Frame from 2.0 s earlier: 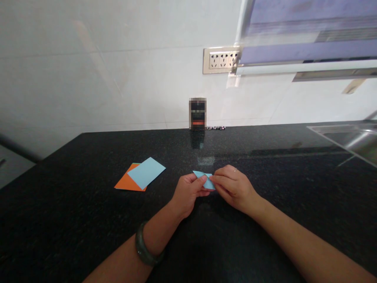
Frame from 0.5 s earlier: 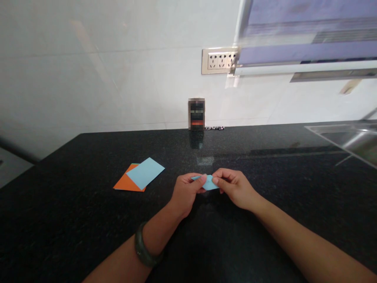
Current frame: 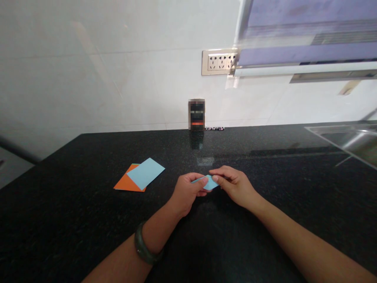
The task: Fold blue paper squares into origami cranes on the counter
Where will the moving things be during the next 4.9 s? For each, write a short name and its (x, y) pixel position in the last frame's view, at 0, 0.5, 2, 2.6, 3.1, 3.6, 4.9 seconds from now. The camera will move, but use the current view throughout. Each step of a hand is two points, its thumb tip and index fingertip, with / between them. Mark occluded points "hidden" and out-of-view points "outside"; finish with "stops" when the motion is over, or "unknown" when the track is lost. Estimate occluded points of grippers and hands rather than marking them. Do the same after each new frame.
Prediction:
right hand: (214, 177)/(210, 175) (212, 179)/(213, 171) (212, 183)/(207, 185) (210, 181)/(208, 183) (212, 178)/(216, 166) (211, 179)/(216, 163) (212, 181)/(210, 179)

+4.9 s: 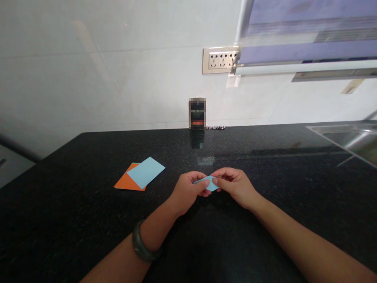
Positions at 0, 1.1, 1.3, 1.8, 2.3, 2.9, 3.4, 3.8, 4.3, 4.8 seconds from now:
left hand: (212, 180)/(210, 182) (211, 181)/(209, 183) (211, 182)/(210, 185) (209, 181)/(210, 187) (206, 179)/(205, 181) (206, 179)/(206, 181) (207, 181)/(207, 183) (208, 181)/(207, 183) (211, 186)/(206, 176) (209, 183)/(205, 174)
right hand: (213, 180)/(210, 178) (211, 182)/(209, 179) (210, 182)/(209, 183) (210, 183)/(210, 186) (210, 192)/(206, 187) (212, 184)/(207, 186) (209, 184)/(208, 186) (210, 185)/(212, 173) (210, 183)/(211, 171) (211, 181)/(210, 171)

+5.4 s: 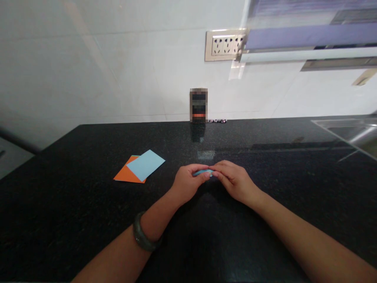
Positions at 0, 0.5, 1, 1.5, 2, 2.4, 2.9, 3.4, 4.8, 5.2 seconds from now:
partly folded blue paper crane: (207, 172) (212, 169) (211, 172) (210, 169) (210, 169) (210, 167) (210, 167) (209, 165) (213, 165) (213, 163)
right hand: (215, 174)/(206, 171) (214, 170)/(213, 162) (212, 173)/(215, 177) (212, 169)/(215, 171) (211, 169)/(215, 169) (212, 168)/(215, 167) (211, 169)/(213, 172) (213, 172)/(209, 175) (212, 171)/(211, 171) (212, 168)/(211, 170)

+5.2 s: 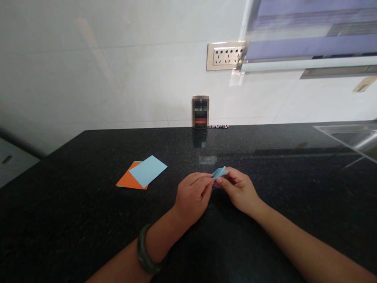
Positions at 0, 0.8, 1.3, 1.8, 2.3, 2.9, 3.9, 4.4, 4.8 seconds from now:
partly folded blue paper crane: (217, 174) (215, 179) (213, 182) (212, 182) (214, 183) (211, 185) (211, 189) stops
left hand: (211, 183)/(216, 182) (214, 181)/(213, 182) (215, 181)/(216, 178) (212, 178)/(212, 181) (216, 180)/(215, 181) (215, 180)/(218, 184) (218, 182)/(219, 189) (220, 186)/(222, 190) (220, 184)/(220, 193)
right hand: (217, 179)/(215, 180) (216, 181)/(216, 185) (215, 182)/(219, 187) (213, 182)/(214, 183) (215, 181)/(218, 184) (217, 179)/(217, 183) (218, 183)/(218, 179) (220, 179)/(223, 184) (220, 175)/(222, 185)

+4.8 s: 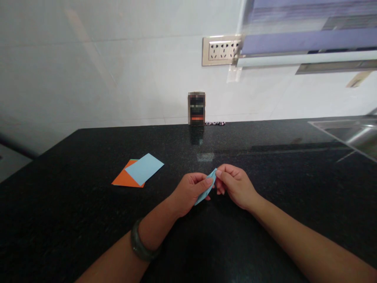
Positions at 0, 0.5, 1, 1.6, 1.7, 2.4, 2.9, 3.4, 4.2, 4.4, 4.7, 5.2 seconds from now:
partly folded blue paper crane: (207, 186) (209, 184) (210, 183) (211, 180) (211, 180) (213, 180) (213, 184) (216, 181) (213, 175) (213, 174) (212, 174) (208, 171)
left hand: (215, 179)/(215, 188) (217, 181)/(216, 188) (216, 181)/(213, 189) (212, 182)/(212, 186) (211, 182)/(211, 186) (210, 180)/(212, 185) (211, 182)/(214, 185) (219, 189)/(216, 195) (218, 185)/(213, 190) (217, 184)/(215, 189) (213, 178)/(214, 176) (212, 177)/(211, 176)
right hand: (215, 170)/(217, 180) (212, 175)/(217, 182) (211, 178)/(211, 174) (217, 181)/(216, 182) (217, 180)/(216, 182) (215, 180)/(214, 181) (216, 171)/(216, 176) (216, 171)/(219, 178) (211, 177)/(213, 182) (212, 178)/(214, 180) (211, 179)/(214, 176) (215, 178)/(215, 175)

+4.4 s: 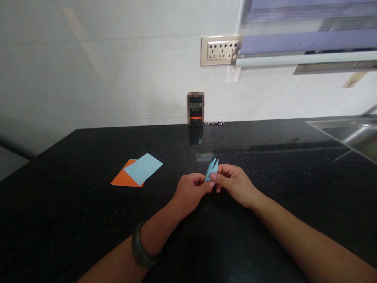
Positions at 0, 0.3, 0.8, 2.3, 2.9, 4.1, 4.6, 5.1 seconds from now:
partly folded blue paper crane: (211, 173) (211, 174) (206, 171) (209, 180) stops
left hand: (215, 183)/(213, 188) (212, 178)/(212, 175) (211, 176)/(209, 175) (211, 177)/(208, 180) (208, 176)/(209, 170) (206, 185)/(210, 172) (210, 177)/(214, 173) (208, 177)/(206, 181)
right hand: (210, 177)/(212, 179) (210, 178)/(212, 176) (213, 178)/(213, 175) (209, 180)/(211, 184) (207, 184)/(214, 192) (212, 182)/(212, 178) stops

